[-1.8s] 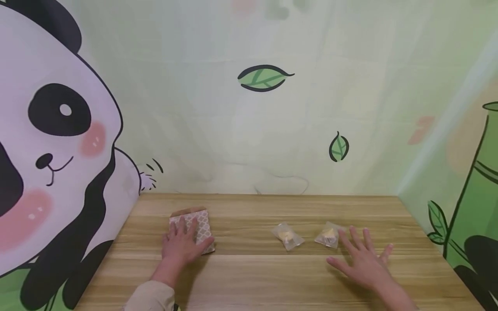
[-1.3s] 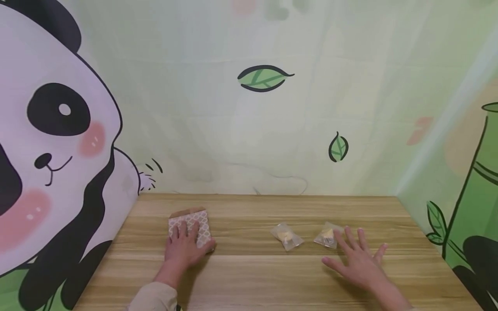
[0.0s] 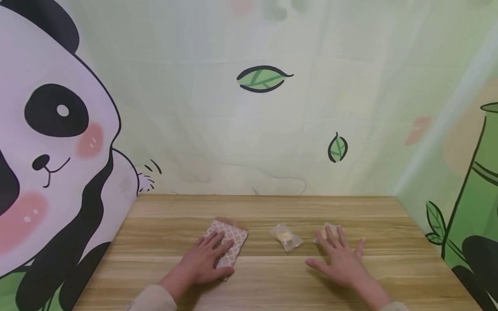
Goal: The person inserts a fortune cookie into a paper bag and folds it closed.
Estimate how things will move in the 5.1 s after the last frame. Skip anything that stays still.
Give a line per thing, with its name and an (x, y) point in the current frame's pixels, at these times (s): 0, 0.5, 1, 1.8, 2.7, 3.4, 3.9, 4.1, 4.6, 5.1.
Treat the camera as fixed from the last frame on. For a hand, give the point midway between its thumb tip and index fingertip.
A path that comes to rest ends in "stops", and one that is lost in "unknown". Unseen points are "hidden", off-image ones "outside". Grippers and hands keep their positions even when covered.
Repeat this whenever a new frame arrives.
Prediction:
patterned paper bag: (224, 245) (223, 248) (219, 250) (219, 255) (218, 254) (216, 256) (220, 256) (223, 256) (228, 253) (233, 251)
left hand: (232, 246) (226, 229) (230, 231) (232, 245) (233, 240) (233, 243) (236, 242) (239, 242) (244, 242) (247, 240)

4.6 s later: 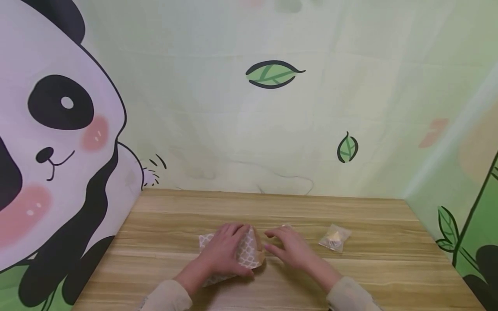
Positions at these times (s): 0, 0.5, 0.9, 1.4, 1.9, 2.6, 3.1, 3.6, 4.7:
patterned paper bag: (232, 252) (237, 251) (238, 251) (240, 250) (243, 248) stops

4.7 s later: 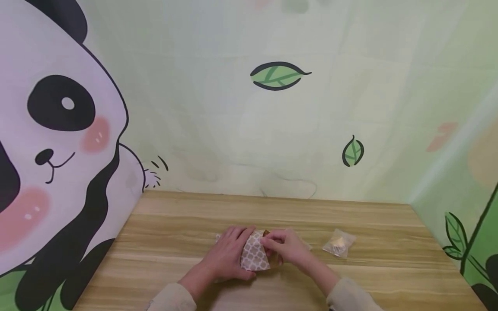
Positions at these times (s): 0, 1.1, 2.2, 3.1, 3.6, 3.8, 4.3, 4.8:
wrapped fortune cookie: (295, 243) (295, 243) (293, 243) (287, 231) (274, 232) (274, 233) (274, 239) (272, 241)
right hand: (257, 238) (270, 230) (288, 234) (284, 225) (272, 228) stops

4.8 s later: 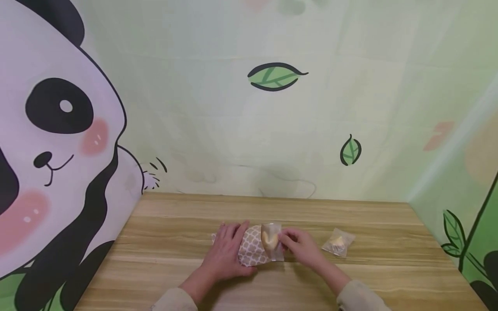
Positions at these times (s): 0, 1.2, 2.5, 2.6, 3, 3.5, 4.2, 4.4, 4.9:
right hand: (273, 231) (265, 237) (269, 234) (270, 234) (273, 234) (311, 233) (338, 233) (336, 233) (329, 233)

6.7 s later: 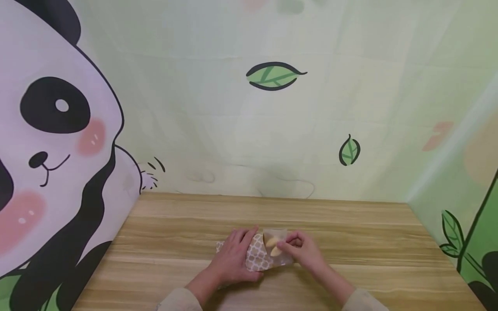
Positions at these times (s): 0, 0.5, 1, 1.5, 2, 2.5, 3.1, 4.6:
wrapped fortune cookie: (275, 245) (274, 250) (273, 250) (275, 256) (272, 254) (269, 250) hidden hidden
right hand: (276, 236) (274, 237) (274, 239) (273, 244) (269, 241) (267, 241) (265, 244) (273, 234)

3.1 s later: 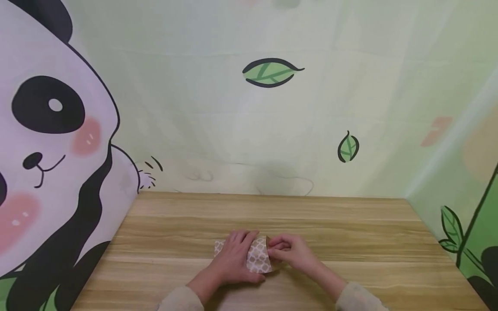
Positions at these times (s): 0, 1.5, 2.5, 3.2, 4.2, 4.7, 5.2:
patterned paper bag: (250, 257) (254, 251) (261, 252) (264, 264) (266, 260) stops
left hand: (257, 246) (259, 236) (261, 227) (259, 225) (251, 224) (250, 224) (246, 229)
right hand: (264, 242) (272, 232) (277, 222) (277, 226) (282, 229) stops

